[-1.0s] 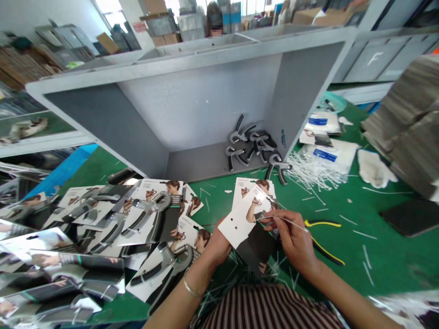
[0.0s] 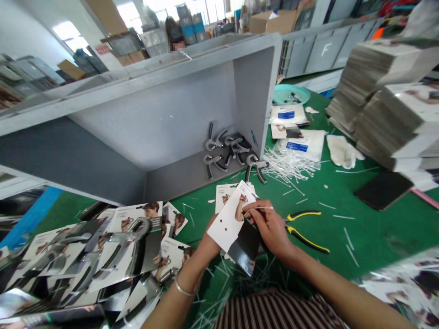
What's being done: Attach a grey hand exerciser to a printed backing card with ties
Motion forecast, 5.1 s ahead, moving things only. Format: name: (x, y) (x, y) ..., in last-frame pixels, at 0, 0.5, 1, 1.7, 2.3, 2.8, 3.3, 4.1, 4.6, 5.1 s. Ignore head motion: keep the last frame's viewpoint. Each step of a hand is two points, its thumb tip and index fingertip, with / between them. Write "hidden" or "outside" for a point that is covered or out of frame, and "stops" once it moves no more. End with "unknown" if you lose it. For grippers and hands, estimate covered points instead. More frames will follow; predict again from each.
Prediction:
printed backing card: (238, 228) (248, 243) (249, 249) (247, 244) (250, 250) (242, 237) (246, 234) (244, 244) (246, 243) (242, 232)
white cable tie: (259, 208) (261, 225) (261, 233) (258, 241) (261, 240) (243, 240) (241, 243) (249, 254) (250, 255) hidden
white cable tie: hidden hidden hidden hidden hidden (293, 191) (261, 225) (239, 219) (250, 204) (254, 206)
right hand: (253, 210)/(248, 211) (258, 232)/(255, 234) (257, 238)/(252, 241) (253, 246)/(246, 246) (254, 240)/(255, 245) (301, 187)/(302, 190) (280, 224)/(277, 225) (237, 218)/(234, 210) (245, 209)/(246, 212) (246, 211)/(245, 211)

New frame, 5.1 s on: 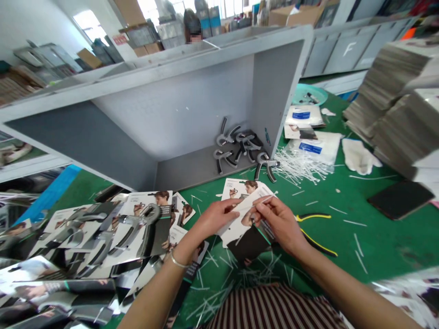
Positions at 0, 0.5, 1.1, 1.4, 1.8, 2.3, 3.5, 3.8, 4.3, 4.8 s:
printed backing card: (251, 226) (248, 230) (248, 235) (250, 235) (249, 235) (250, 233) (264, 267) (264, 271) (265, 275) (268, 278)
white cable tie: (266, 201) (270, 203) (275, 205) (274, 198) (267, 208) (266, 208) (254, 225) (254, 228) (254, 232) (257, 237)
left hand: (240, 213)/(243, 202) (234, 208)/(234, 203) (229, 222)/(228, 213) (232, 217)/(234, 213) (234, 215)/(237, 214) (236, 214)/(239, 210) (247, 244)/(240, 239) (240, 246)/(242, 243) (241, 267)/(253, 256) (243, 275)/(255, 272)
right hand: (258, 205)/(256, 206) (263, 208)/(261, 211) (269, 208)/(266, 212) (265, 202)/(263, 202) (260, 209)/(256, 204) (261, 210)/(256, 205) (251, 234)/(248, 237) (251, 233)/(246, 237) (251, 237)/(246, 240) (255, 242)/(252, 245)

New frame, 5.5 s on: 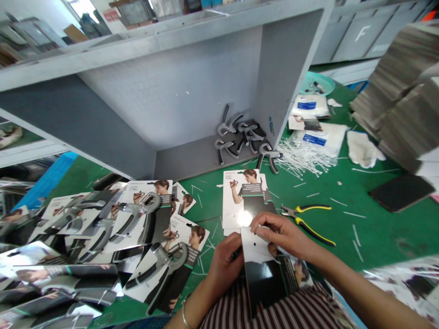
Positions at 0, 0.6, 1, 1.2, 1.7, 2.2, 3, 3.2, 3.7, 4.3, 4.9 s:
printed backing card: (273, 265) (274, 271) (275, 277) (277, 281) (272, 265) (251, 210) (252, 214) stops
grey hand exerciser: (268, 154) (268, 154) (268, 154) (268, 154) (268, 154) (267, 153) (247, 189) (244, 201) (249, 206) (248, 203) (251, 202)
white cable tie: (255, 229) (256, 234) (257, 242) (257, 251) hidden hidden hidden hidden hidden hidden hidden
left hand: (249, 250)/(258, 244) (247, 254)/(257, 252) (248, 261)/(256, 261) (248, 257)/(243, 240) (257, 239)/(259, 238) (239, 221)/(238, 230) (229, 195)/(226, 183) (229, 200)/(232, 192) (240, 207)/(242, 204) (239, 190)/(242, 181) (245, 190)/(249, 184)
right hand: (259, 230)/(254, 232) (260, 235)/(256, 236) (261, 247)/(256, 244) (260, 270)/(259, 255) (260, 252)/(263, 250) (256, 161)/(261, 166) (271, 190)/(262, 198) (265, 202)/(257, 213) (269, 209)/(273, 216) (263, 213)/(255, 207) (268, 212)/(261, 204)

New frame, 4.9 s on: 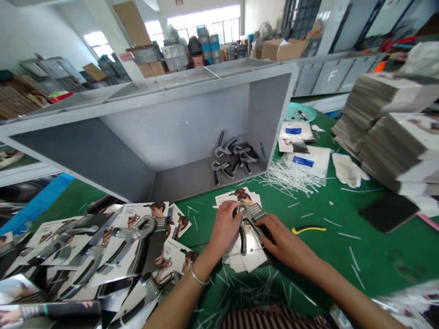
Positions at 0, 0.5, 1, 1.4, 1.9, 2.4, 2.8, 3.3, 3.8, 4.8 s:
grey hand exerciser: (246, 225) (247, 225) (246, 224) (247, 224) (246, 223) (244, 222) (246, 223) (248, 230) (247, 234) (246, 234)
left hand: (240, 212)/(244, 206) (239, 212)/(244, 208) (239, 212)/(246, 210) (239, 213)/(245, 212) (235, 209)/(242, 208) (235, 209)/(239, 207) (240, 211)/(242, 211) (245, 218)/(247, 216) (244, 221)/(246, 220) (242, 223)/(245, 221)
right hand: (264, 236)/(256, 227) (260, 237)/(250, 228) (255, 233)/(249, 230) (257, 234)/(250, 232) (256, 233)/(250, 229) (253, 229)/(245, 222) (257, 234)/(252, 233) (254, 234)/(252, 235) (250, 226)/(249, 230) (248, 229)/(248, 232)

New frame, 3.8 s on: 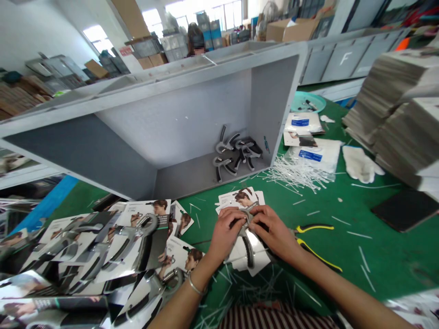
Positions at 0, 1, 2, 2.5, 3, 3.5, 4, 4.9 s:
left hand: (246, 220)/(248, 219) (243, 222)/(246, 220) (246, 221)/(248, 222) (246, 221)/(247, 222) (247, 221)/(248, 222) (247, 225)/(250, 226) stops

